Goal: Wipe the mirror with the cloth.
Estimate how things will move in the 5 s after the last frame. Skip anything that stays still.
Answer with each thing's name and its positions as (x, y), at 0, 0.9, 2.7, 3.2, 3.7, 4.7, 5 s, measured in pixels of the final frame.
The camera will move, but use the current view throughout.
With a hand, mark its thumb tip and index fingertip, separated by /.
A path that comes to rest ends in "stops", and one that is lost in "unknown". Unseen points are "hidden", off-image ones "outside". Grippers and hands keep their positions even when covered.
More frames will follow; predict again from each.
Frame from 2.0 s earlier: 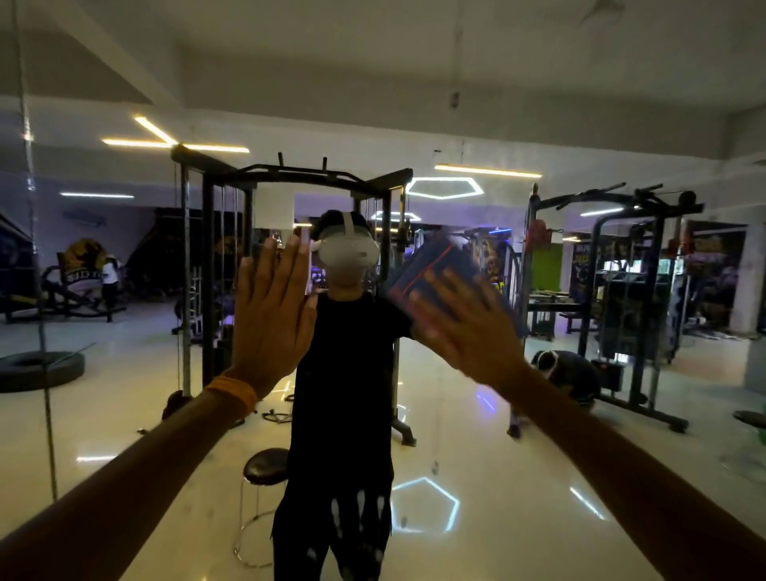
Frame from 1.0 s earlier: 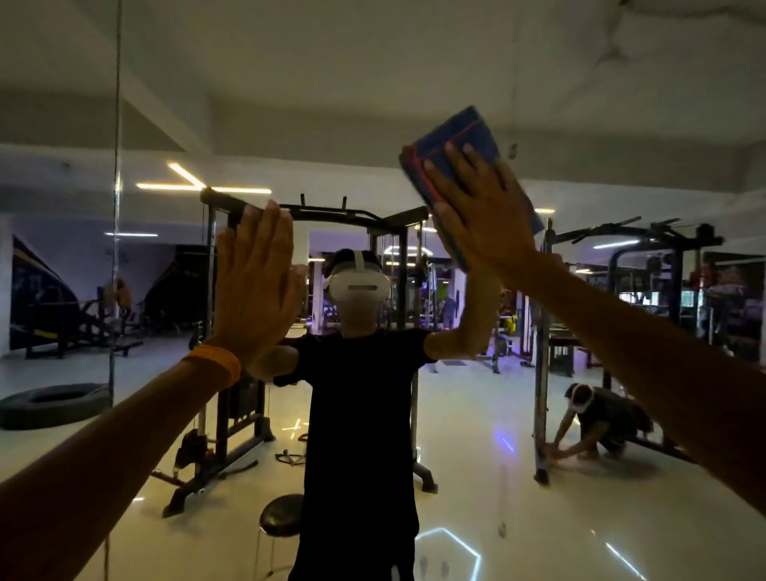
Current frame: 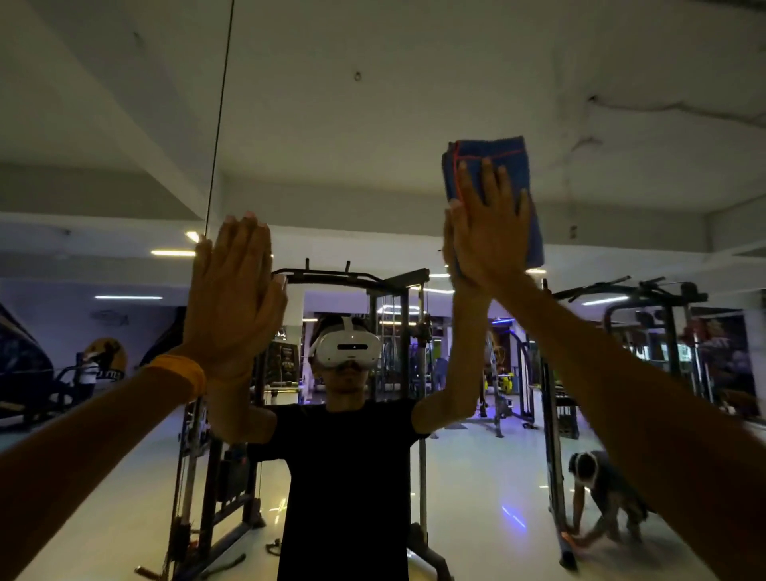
blue cloth with red trim: (491, 201) (460, 239) outside outside hidden outside (442, 565)
left hand: (279, 274)/(259, 222) (245, 264)/(231, 215) outside outside outside outside (489, 558)/(441, 511)
right hand: (455, 199)/(467, 167) (424, 236)/(444, 201) outside outside unknown

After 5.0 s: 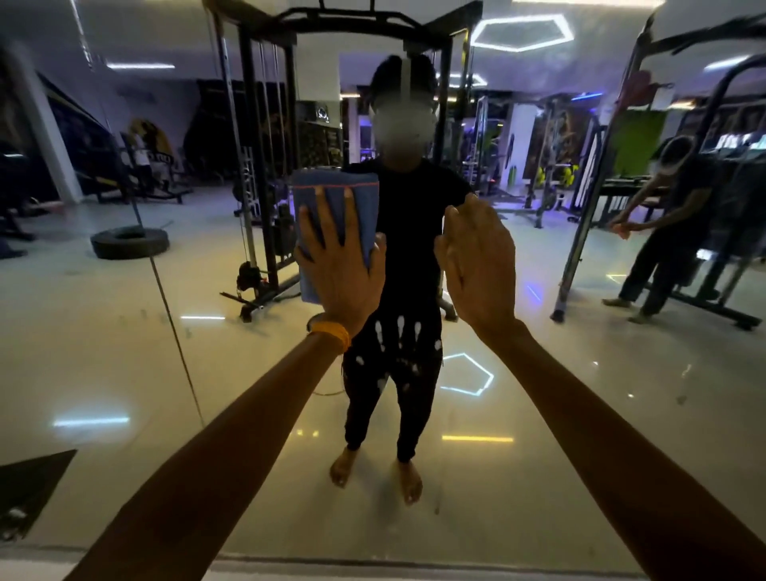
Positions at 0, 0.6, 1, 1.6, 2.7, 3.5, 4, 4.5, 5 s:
blue cloth with red trim: (336, 234) (374, 240) (385, 260) (331, 268) (399, 330) (394, 319) (410, 337) (422, 340) (390, 357)
left hand: (378, 234)/(339, 197) (406, 253)/(388, 205) (411, 268)/(386, 224) (354, 263)/(315, 233) (414, 348)/(408, 313) (399, 305)/(357, 309) (422, 324)/(375, 329) (435, 335)/(403, 319) (399, 351)/(370, 331)
right hand: (451, 237)/(458, 206) (454, 246)/(465, 207) (458, 246)/(464, 205) (478, 277)/(484, 239) (467, 298)/(477, 262) (474, 303)/(467, 269) (472, 304)/(470, 271) (484, 312)/(482, 281) (482, 315)/(482, 282)

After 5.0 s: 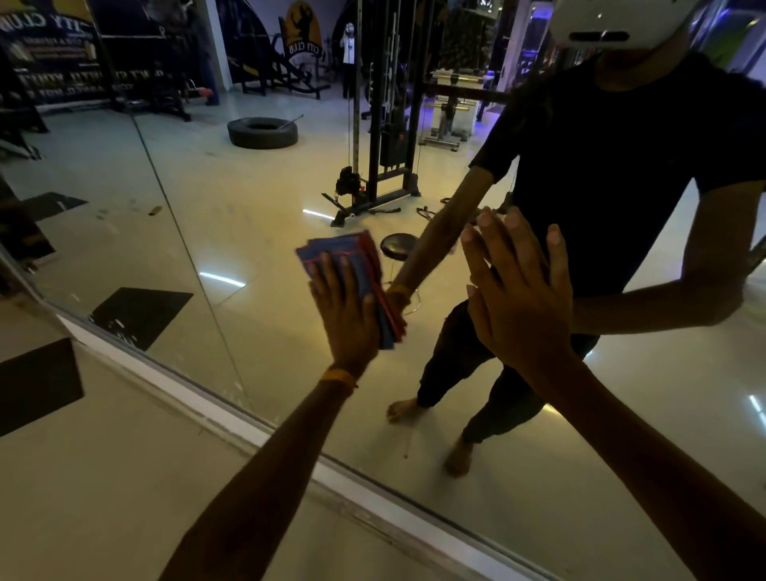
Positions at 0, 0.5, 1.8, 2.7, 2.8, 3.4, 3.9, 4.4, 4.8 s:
blue cloth with red trim: (349, 291) (296, 272) (295, 233) (358, 312) (356, 266) (370, 303) (362, 297) (310, 254) (279, 246)
left hand: (363, 288)/(333, 256) (303, 268)/(272, 250) (321, 244)/(295, 197) (380, 332)/(374, 294) (382, 287)/(369, 241) (393, 318)/(383, 279) (389, 310)/(376, 270) (336, 271)/(313, 227) (309, 259)/(282, 215)
right hand: (474, 272)/(481, 225) (469, 272)/(481, 225) (419, 257)/(443, 216) (446, 282)/(459, 240) (448, 281)/(459, 240) (440, 285)/(454, 244) (432, 283)/(454, 243) (405, 285)/(424, 244) (372, 287)/(383, 247)

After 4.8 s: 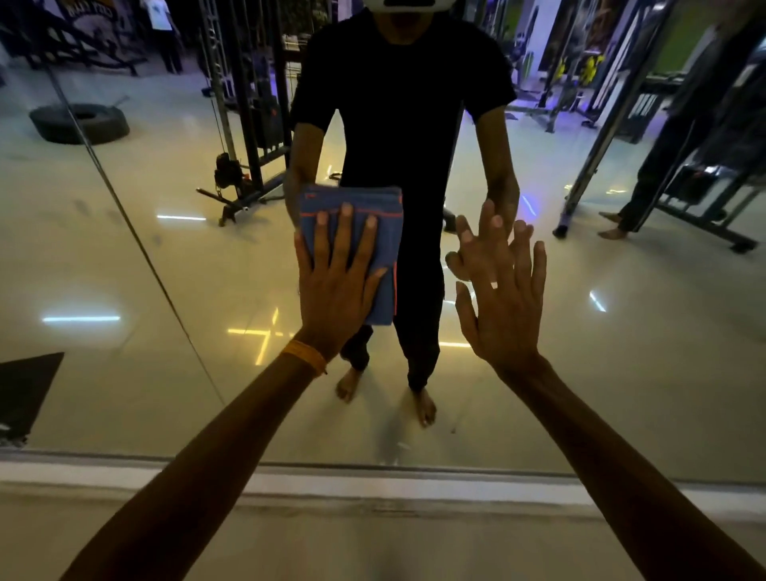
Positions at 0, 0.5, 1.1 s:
blue cloth with red trim: (351, 252) (277, 201) (277, 263)
left hand: (384, 259)/(357, 213) (314, 210)/(268, 157) (307, 271)/(275, 225)
right hand: (462, 272)/(477, 225) (415, 263)/(436, 221) (409, 268)/(427, 224)

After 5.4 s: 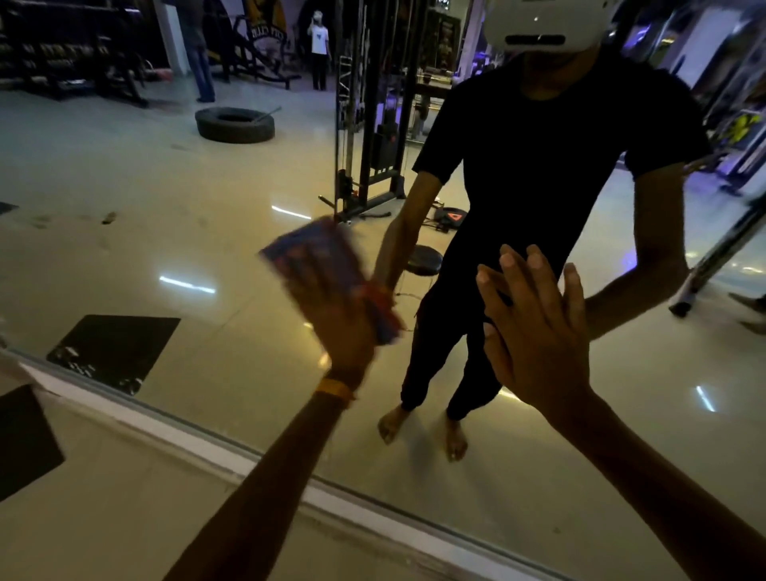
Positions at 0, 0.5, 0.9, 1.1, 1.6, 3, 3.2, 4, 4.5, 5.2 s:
blue cloth with red trim: (329, 281) (321, 214) (233, 181) (349, 198) (311, 147) (429, 342) (408, 328) (326, 271) (299, 223) (220, 188)
left hand: (359, 272)/(312, 246) (355, 210)/(312, 165) (249, 171)/(203, 145) (389, 209)/(370, 142) (340, 145)/(304, 70) (431, 339)/(385, 317) unknown
right hand: (488, 313)/(493, 265) (484, 271)/(496, 212) (484, 270)/(494, 210) (469, 247)/(475, 181) (500, 186)/(520, 109) (519, 335)/(529, 290) (510, 335)/(521, 292) (439, 299)/(437, 254) (396, 270)/(393, 219) (389, 232)/(391, 175)

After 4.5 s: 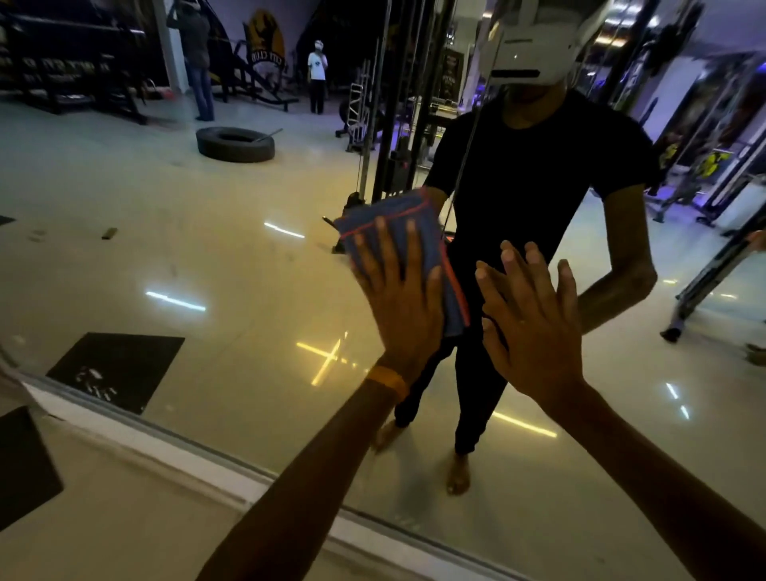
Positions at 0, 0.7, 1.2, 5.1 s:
blue cloth with red trim: (402, 264) (327, 228) (251, 142) (297, 269)
left hand: (428, 260)/(390, 219) (345, 228)/(310, 186) (266, 132)/(226, 94) (317, 265)/(279, 233)
right hand: (484, 308)/(489, 262) (484, 274)/(494, 224) (487, 227)/(502, 169) (415, 264)/(419, 213)

